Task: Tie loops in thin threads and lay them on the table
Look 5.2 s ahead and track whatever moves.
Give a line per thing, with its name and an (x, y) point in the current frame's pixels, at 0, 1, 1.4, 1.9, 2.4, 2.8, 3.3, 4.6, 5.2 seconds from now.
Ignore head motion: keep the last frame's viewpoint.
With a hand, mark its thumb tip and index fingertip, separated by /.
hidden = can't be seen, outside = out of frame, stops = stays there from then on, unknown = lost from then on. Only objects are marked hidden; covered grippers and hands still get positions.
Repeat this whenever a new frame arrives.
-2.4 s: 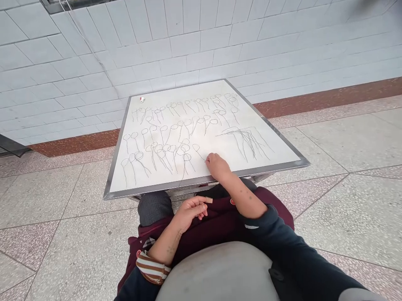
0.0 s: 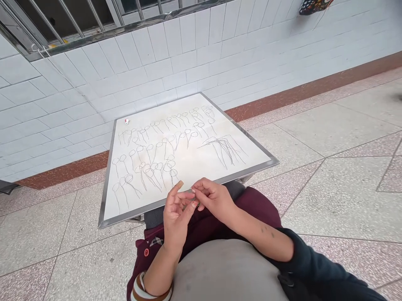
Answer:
thin thread: (193, 193) (185, 199) (187, 200) (186, 208) (187, 205) (189, 209) (189, 216) (185, 207) (191, 205)
left hand: (193, 201)/(182, 182) (179, 212)/(178, 193) (179, 203)/(182, 189) (184, 217)/(182, 195) (171, 214)/(169, 195) (185, 216)/(185, 195) (187, 226)/(187, 199) (189, 208)/(186, 185) (171, 226)/(175, 204)
right hand: (192, 191)/(193, 193) (197, 192)/(191, 193) (195, 197)/(191, 200) (196, 204)/(188, 207) (200, 194)/(194, 197) (198, 201)/(191, 203) (198, 207)/(190, 211) (194, 207)/(186, 211) (205, 192)/(198, 196)

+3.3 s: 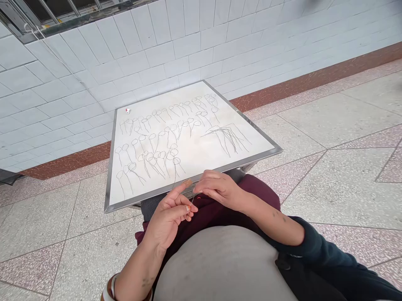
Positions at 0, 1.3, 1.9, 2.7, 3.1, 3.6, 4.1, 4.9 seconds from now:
thin thread: (193, 198) (190, 190) (195, 188) (191, 187) (194, 185) (194, 184) (195, 185) (191, 186)
left hand: (191, 207)/(191, 183) (193, 190)/(189, 171) (175, 209)/(178, 190) (187, 186)/(178, 165) (188, 188)/(185, 165) (190, 187)/(182, 165) (191, 187)/(185, 166) (188, 187)/(181, 167)
right hand: (202, 189)/(195, 193) (198, 189)/(190, 194) (208, 176)/(201, 179) (196, 189)/(193, 185) (200, 185)/(197, 187) (200, 183)/(197, 186) (198, 184)/(198, 188) (195, 189)/(193, 188)

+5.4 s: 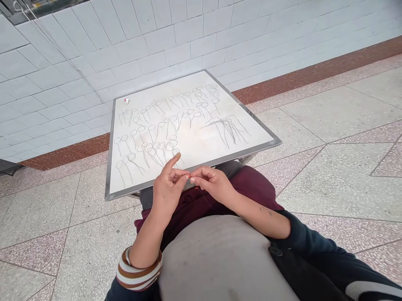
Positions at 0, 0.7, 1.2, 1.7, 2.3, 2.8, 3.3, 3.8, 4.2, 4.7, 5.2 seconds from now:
thin thread: (189, 177) (187, 179) (182, 180) (179, 184) (180, 184) (197, 153) (222, 140) (210, 145) hidden hidden hidden
left hand: (189, 176)/(180, 156) (185, 175)/(180, 158) (178, 173)/(171, 157) (172, 174)/(165, 158) (161, 170)/(151, 158) (162, 168)/(153, 158) (181, 185)/(178, 178) (186, 189)/(187, 182) (183, 190)/(186, 185) (186, 192)/(189, 187) (180, 196)/(183, 190)
right hand: (191, 179)/(191, 181) (188, 182)/(186, 184) (186, 187)/(184, 190) (186, 190)/(187, 196) (191, 191)/(192, 198) (209, 168)/(208, 173) (224, 145)/(221, 147) (212, 145)/(211, 146) (177, 162)/(179, 163) stops

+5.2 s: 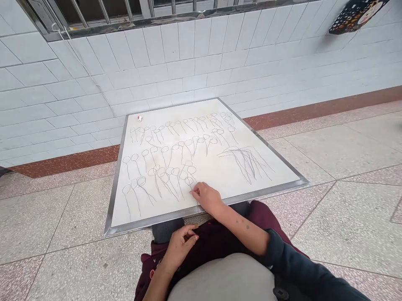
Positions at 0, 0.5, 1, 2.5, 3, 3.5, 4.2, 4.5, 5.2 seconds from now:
thin thread: hidden hidden (215, 231) (210, 235) (215, 245) (217, 245) (224, 249) (225, 248) (233, 245)
left hand: (197, 236)/(199, 228) (197, 242)/(198, 233) (189, 205)/(180, 188) (201, 224)/(195, 206) (204, 224)/(195, 204) (204, 226)/(196, 205) (203, 233)/(199, 211) (201, 232)/(200, 211) (205, 245)/(197, 212)
right hand: (193, 191)/(196, 192) (206, 181)/(204, 182) (221, 235)/(220, 235) (217, 237)/(212, 233) (214, 231)/(212, 232) (213, 230)/(209, 224) (217, 224)/(207, 217) (218, 223)/(210, 220) (222, 226)/(214, 228)

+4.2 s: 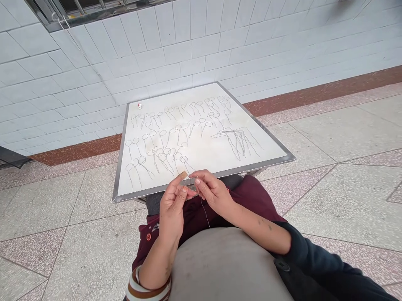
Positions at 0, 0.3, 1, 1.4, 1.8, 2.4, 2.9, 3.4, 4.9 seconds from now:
thin thread: (201, 199) (202, 198) (208, 196) (213, 188) (209, 194) (224, 191) (216, 193) (219, 199) (220, 200)
left hand: (185, 187)/(184, 174) (183, 186)/(184, 173) (186, 195)/(183, 176) (165, 191)/(160, 174) (190, 187)/(190, 171) (158, 192)/(151, 173) (189, 191)/(187, 173) (192, 207)/(188, 179) (194, 200)/(189, 175)
right hand: (197, 182)/(190, 178) (198, 181)/(193, 181) (201, 184)/(195, 187) (208, 168)/(203, 171) (200, 182)/(193, 184) (213, 172)/(206, 177) (207, 179)/(200, 183) (211, 193)/(200, 195) (203, 185)/(200, 188)

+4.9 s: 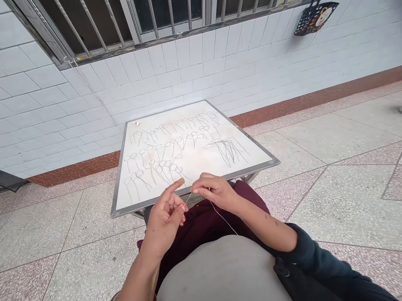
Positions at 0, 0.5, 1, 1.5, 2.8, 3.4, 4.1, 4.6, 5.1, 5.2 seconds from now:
thin thread: (209, 201) (204, 204) (202, 205) (187, 200) (183, 198) (182, 197) (184, 198) (183, 198) (180, 200) (181, 200)
left hand: (186, 203)/(181, 181) (186, 192)/(178, 172) (184, 195)/(179, 178) (184, 197)/(178, 179) (180, 192)/(170, 177) (179, 193)/(171, 179) (182, 195)/(174, 179) (180, 194)/(174, 181) (175, 192)/(167, 179) (176, 192)/(168, 179)
right hand: (194, 189)/(192, 193) (190, 190)/(185, 192) (187, 196)/(185, 193) (190, 196)/(186, 196) (188, 199)/(185, 198) (189, 199)/(184, 199) (187, 199)/(187, 200) (189, 201)/(184, 202) (186, 202)/(184, 203) (186, 202)/(182, 203)

